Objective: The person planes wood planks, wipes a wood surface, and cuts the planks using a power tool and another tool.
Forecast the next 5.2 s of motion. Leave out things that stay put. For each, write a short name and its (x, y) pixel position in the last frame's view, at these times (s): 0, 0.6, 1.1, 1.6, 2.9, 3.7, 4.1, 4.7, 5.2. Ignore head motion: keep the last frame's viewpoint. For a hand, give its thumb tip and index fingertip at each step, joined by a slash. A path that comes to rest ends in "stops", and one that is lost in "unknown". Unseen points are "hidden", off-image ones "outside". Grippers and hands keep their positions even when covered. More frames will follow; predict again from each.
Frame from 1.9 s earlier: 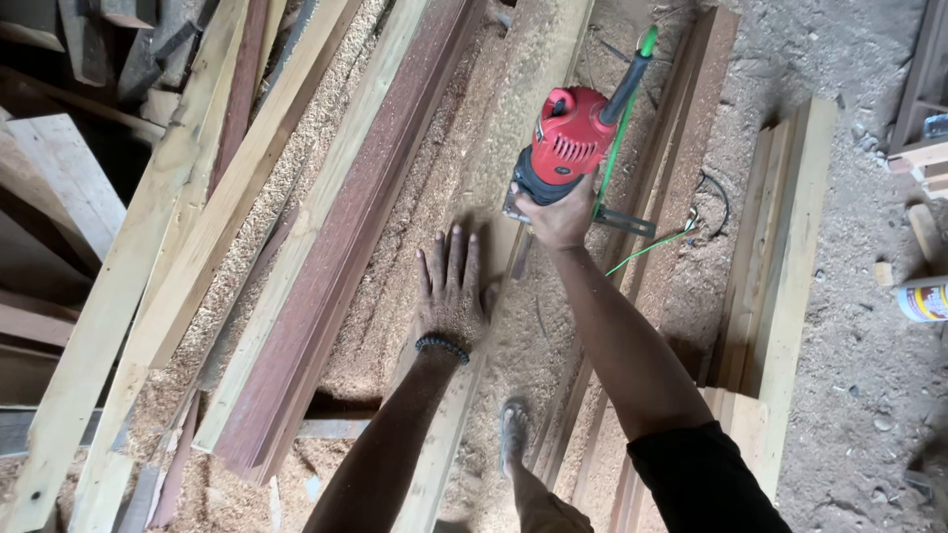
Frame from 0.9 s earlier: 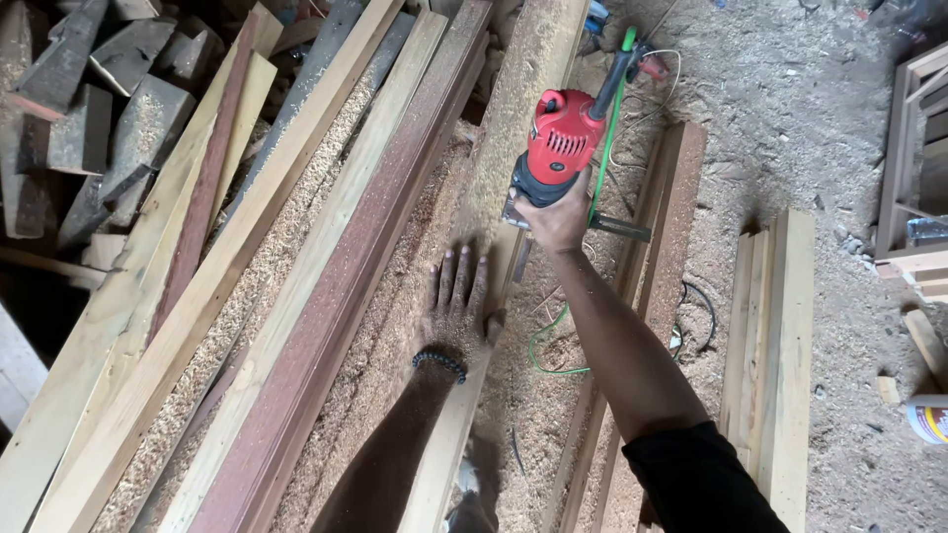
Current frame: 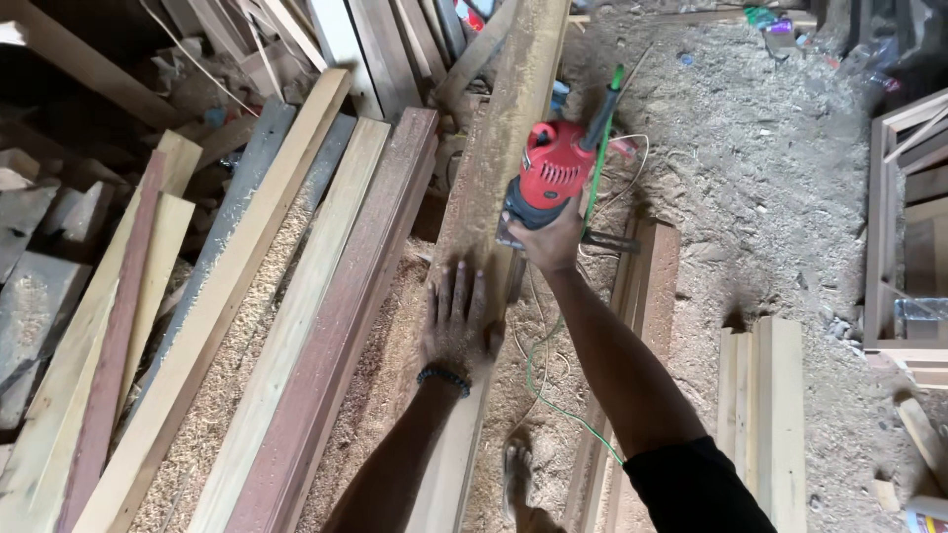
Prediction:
red trim router with green cord: (550, 175) (573, 34) outside outside (757, 50) (693, 206) (690, 215) (690, 215) hidden
long pale plank with routed edge: (481, 252) (522, 85) outside outside outside outside outside outside (542, 239)
left hand: (500, 329)/(484, 278) (530, 158)/(515, 110) (559, 41)/outside (562, 11)/outside (759, 18)/outside (626, 218)/(616, 215) (640, 219)/(630, 221) (649, 82)/(635, 62) (532, 298)/(485, 292)
right hand: (509, 226)/(560, 190) (544, 77)/(586, 42) outside outside (724, 74)/(748, 66) (688, 191)/(683, 199) (700, 207)/(690, 210) (627, 68)/(625, 61) (533, 279)/(489, 262)

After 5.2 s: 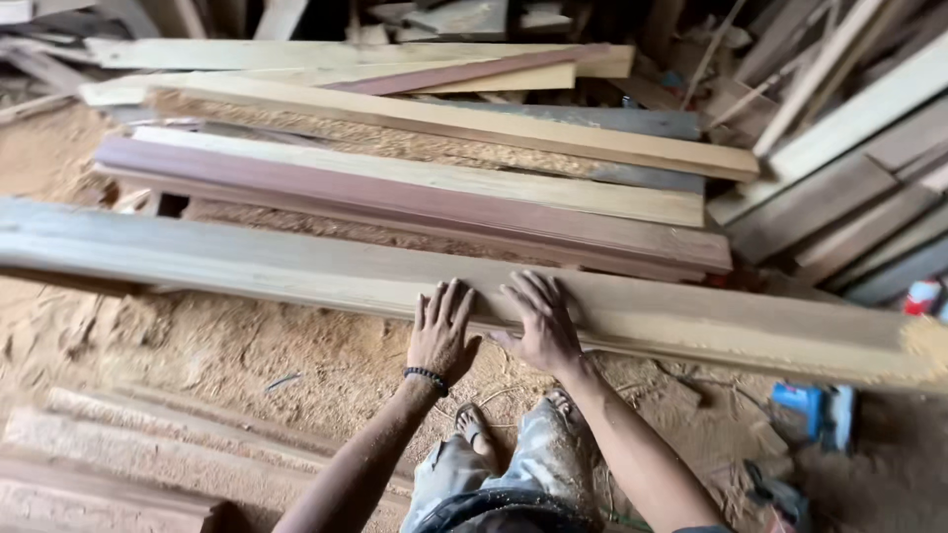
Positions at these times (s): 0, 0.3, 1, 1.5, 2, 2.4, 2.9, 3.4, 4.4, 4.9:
long pale plank with routed edge: (474, 301) (379, 282) (370, 228) (335, 205) (336, 223) (343, 247) (349, 252) (361, 272) (375, 279) (373, 271)
left hand: (480, 350)/(475, 299) (390, 334)/(409, 267) (373, 299)/(407, 239) (342, 251)/(386, 217) (336, 256)/(352, 230) (340, 281)/(359, 250) (343, 254)/(353, 241) (335, 297)/(354, 272) (330, 300)/(355, 264) (326, 283)/(349, 245)
right hand: (493, 344)/(503, 298) (473, 337)/(440, 274) (473, 310)/(460, 272) (438, 270)/(416, 229) (393, 264)/(379, 230) (393, 271)/(371, 234) (397, 287)/(377, 252) (393, 289)/(381, 264) (411, 292)/(405, 263) (406, 283)/(404, 266)

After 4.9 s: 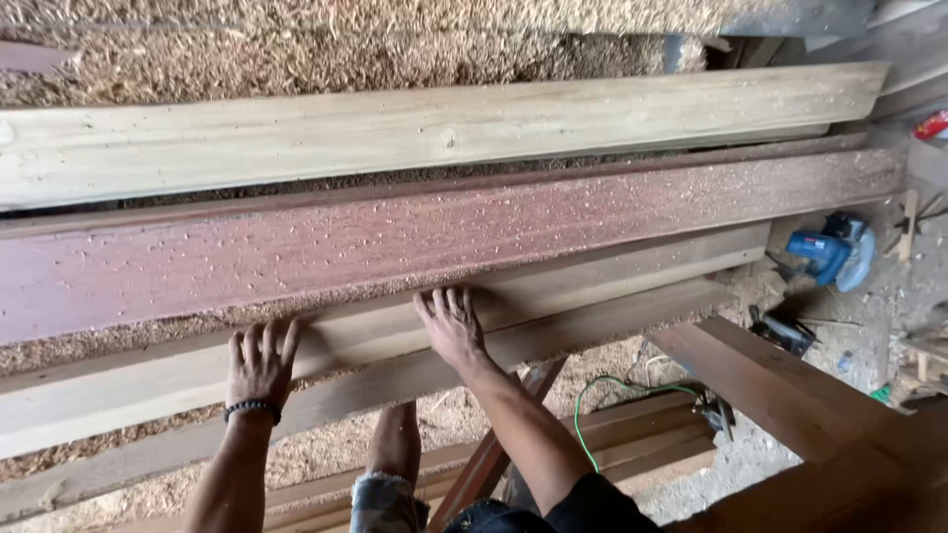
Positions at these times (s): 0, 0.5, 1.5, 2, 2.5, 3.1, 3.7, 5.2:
long pale plank with routed edge: (370, 338) (375, 341) (621, 272) stops
wide tan-brown plank: (844, 489) (844, 489) (844, 489) (845, 503) outside outside outside hidden
left hand: (292, 390)/(301, 320) (301, 393)/(305, 330) (513, 482)/(512, 408) outside outside outside outside (874, 332)/(857, 314)
right hand: (435, 330)/(414, 297) (441, 345)/(420, 307) (542, 464)/(540, 386) outside outside outside outside (897, 262)/(897, 263)

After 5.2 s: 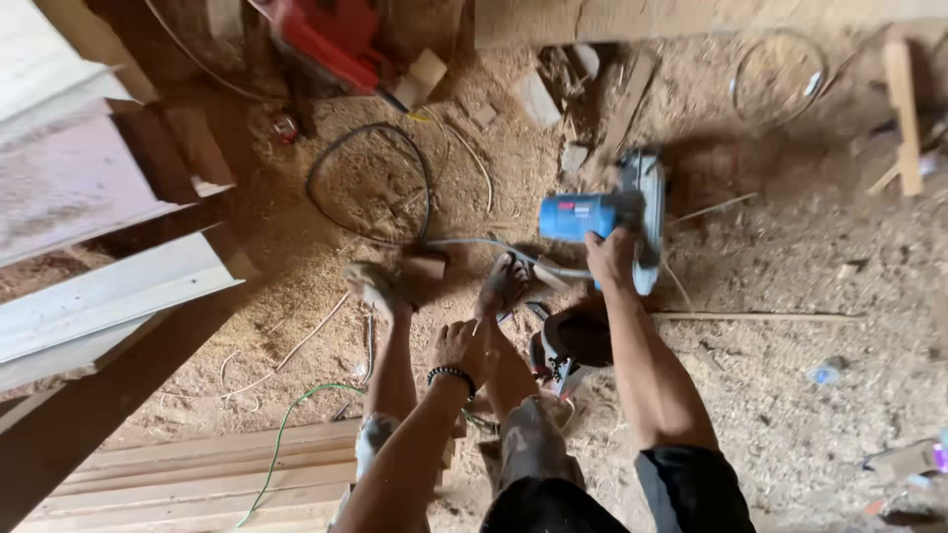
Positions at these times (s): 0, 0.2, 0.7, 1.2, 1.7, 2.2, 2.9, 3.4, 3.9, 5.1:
blue circular saw: (607, 219) (611, 251) outside hidden hidden hidden hidden hidden hidden outside
left hand: (500, 359)/(491, 328) (499, 367)/(484, 325) outside/(66, 399) unknown
right hand: (580, 234)/(602, 232) (602, 293)/(611, 298) unknown

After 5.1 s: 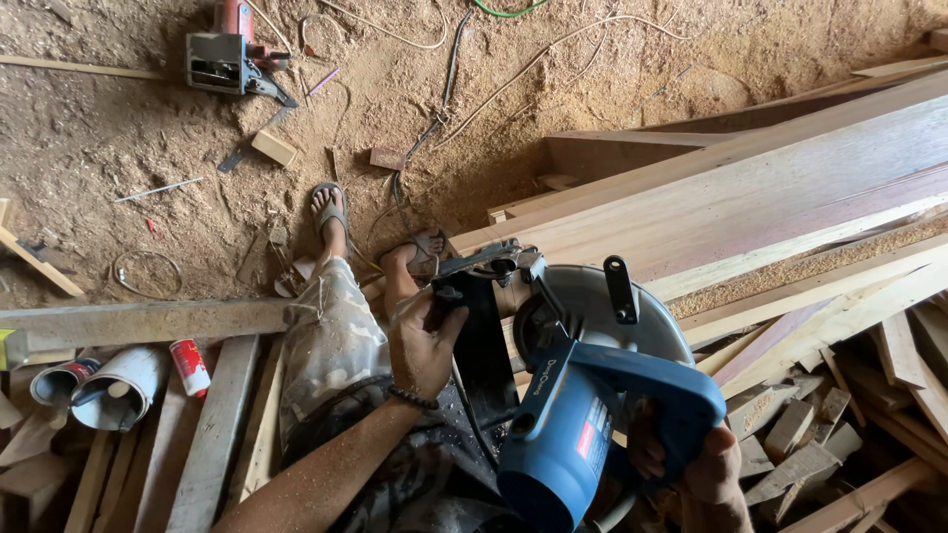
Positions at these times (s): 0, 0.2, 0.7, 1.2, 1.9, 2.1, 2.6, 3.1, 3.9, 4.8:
blue circular saw: (592, 392) (593, 390) (594, 383) (594, 375) (595, 364) (594, 362) (594, 353) (594, 343) (593, 330) (590, 295)
left hand: (464, 315)/(457, 304) (465, 313)/(456, 303) (465, 306)/(455, 293) (462, 303)/(452, 288) (460, 294)/(446, 277) (457, 289)/(443, 274) (457, 284)/(441, 266) (452, 276)/(436, 260) (448, 263)/(432, 250) (436, 224)/(419, 211)
right hand: (729, 442)/(643, 426) (729, 439)/(643, 418) (733, 431)/(643, 416) (731, 425)/(646, 411) (737, 414)/(648, 391) (737, 409)/(647, 395) (738, 400)/(651, 403) (741, 391)/(646, 380) (744, 374)/(650, 374) (748, 330)/(657, 362)

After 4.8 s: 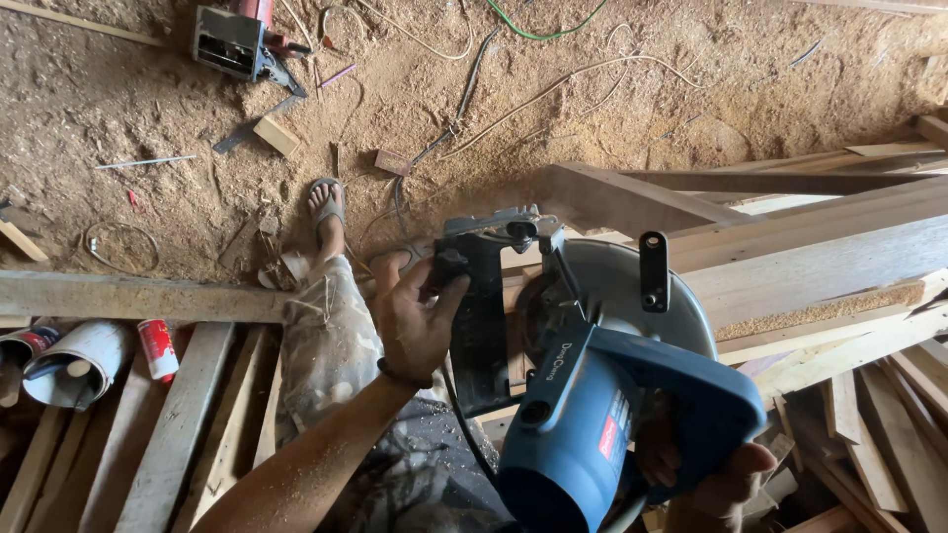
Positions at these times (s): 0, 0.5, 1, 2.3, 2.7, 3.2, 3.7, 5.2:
wide tan-brown plank: (792, 255) (792, 255) (792, 255) (792, 255) hidden hidden hidden (828, 300)
blue circular saw: (610, 385) (599, 351) (640, 437) (245, 265) (241, 214) (246, 185) stops
red circular saw: (237, 36) (237, 36) (237, 36) (237, 36) (237, 36) (237, 36) (245, 31) (451, 119)
left hand: (465, 288)/(448, 266) (457, 256)/(446, 243) (551, 300)/(532, 271) (317, 222)/(317, 217) (297, 211)/(299, 205) (294, 154)/(301, 151) (323, 66)/(327, 69) (634, 241)/(621, 332)
right hand: (770, 470)/(668, 464) (739, 434)/(656, 404) outside/(713, 510) (249, 265)/(234, 250) (264, 209)/(246, 221) (285, 154)/(270, 167) (313, 49)/(300, 60) (584, 81)/(524, 128)

